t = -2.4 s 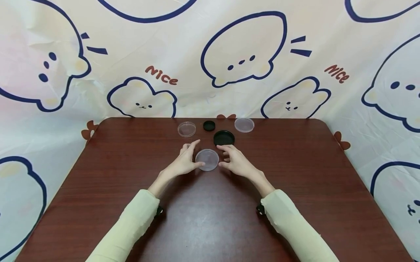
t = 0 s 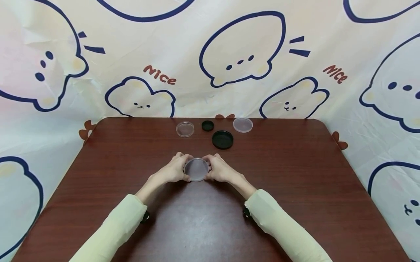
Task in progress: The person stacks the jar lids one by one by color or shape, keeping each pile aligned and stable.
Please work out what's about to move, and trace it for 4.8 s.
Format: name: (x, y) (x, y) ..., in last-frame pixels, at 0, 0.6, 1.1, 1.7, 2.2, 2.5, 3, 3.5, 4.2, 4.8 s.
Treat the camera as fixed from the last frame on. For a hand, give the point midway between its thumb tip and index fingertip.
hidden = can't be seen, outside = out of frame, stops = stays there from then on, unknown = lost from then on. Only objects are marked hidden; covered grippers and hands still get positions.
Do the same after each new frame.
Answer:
left hand: (188, 169) (185, 168) (190, 162) (213, 142) (227, 128) (230, 125) (237, 121) (238, 123) stops
right hand: (199, 169) (202, 168) (219, 165) (246, 143) (246, 137) (247, 133) (248, 126) (246, 125) stops

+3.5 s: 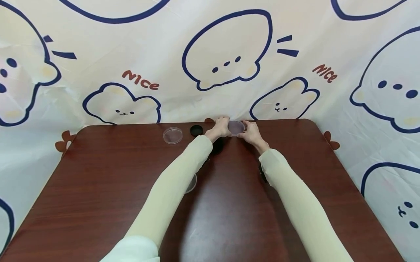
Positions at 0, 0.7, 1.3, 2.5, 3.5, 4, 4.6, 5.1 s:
frosted plastic lid: (236, 127) (235, 127) (234, 127) (231, 131) (227, 137) (222, 147) (214, 156) (205, 164)
left hand: (228, 126) (228, 126) (227, 128) (222, 131) (217, 138) (213, 147) (204, 157) (194, 165)
right hand: (236, 128) (236, 128) (234, 130) (232, 132) (228, 138) (224, 147) (216, 156) (207, 164)

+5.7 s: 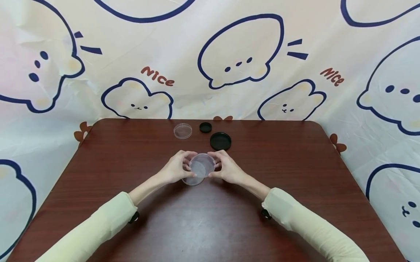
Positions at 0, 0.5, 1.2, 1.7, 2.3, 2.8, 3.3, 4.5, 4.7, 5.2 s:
frosted plastic lid: (202, 165) (195, 170) (192, 172) stops
left hand: (192, 165) (185, 169) (182, 171) (182, 172) (182, 171) (179, 171) (175, 163) (171, 134) (171, 132) (176, 131)
right hand: (204, 164) (197, 168) (195, 170) (195, 170) (195, 170) (197, 168) (200, 158) (187, 137) (185, 134) (184, 130)

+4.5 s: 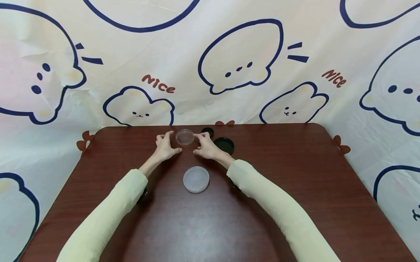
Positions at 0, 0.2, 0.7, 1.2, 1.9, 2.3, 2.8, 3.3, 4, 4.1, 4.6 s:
clear plastic lid: (185, 137) (185, 137) (184, 136) (186, 136) (187, 139) (187, 141) (189, 143) (192, 148) (195, 154) (195, 156) (196, 160)
left hand: (173, 140) (173, 138) (178, 137) (180, 138) (178, 140) (180, 142) (181, 143) (184, 148) (188, 155) (187, 156) (188, 161)
right hand: (189, 142) (187, 140) (186, 135) (187, 136) (186, 137) (186, 139) (187, 141) (190, 147) (195, 154) (194, 155) (196, 158)

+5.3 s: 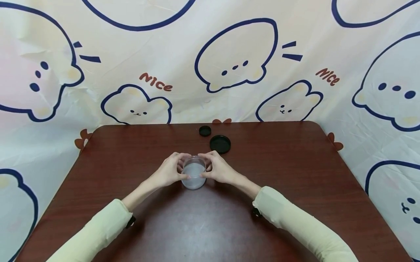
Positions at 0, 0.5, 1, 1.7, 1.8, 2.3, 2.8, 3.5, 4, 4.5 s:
clear plastic lid: (194, 167) (193, 172) (193, 174) stops
left hand: (186, 168) (186, 173) (186, 174) (185, 174) (185, 174) (185, 174) (185, 174) (188, 162) (196, 154) (206, 146)
right hand: (195, 165) (193, 170) (193, 172) (194, 172) (194, 173) (194, 173) (194, 172) (201, 166) (213, 157) (221, 146)

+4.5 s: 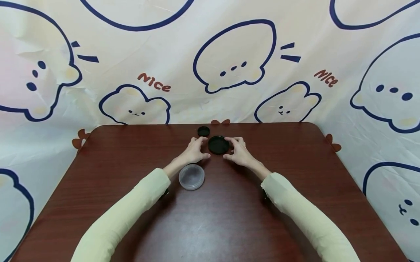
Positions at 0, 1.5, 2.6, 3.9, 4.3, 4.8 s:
large black lid: (219, 145) (219, 145) (220, 151) (226, 161) (230, 166) (233, 175)
left hand: (204, 147) (210, 144) (211, 151) (217, 160) (220, 165) (223, 174)
right hand: (220, 147) (218, 144) (220, 151) (228, 161) (232, 165) (235, 173)

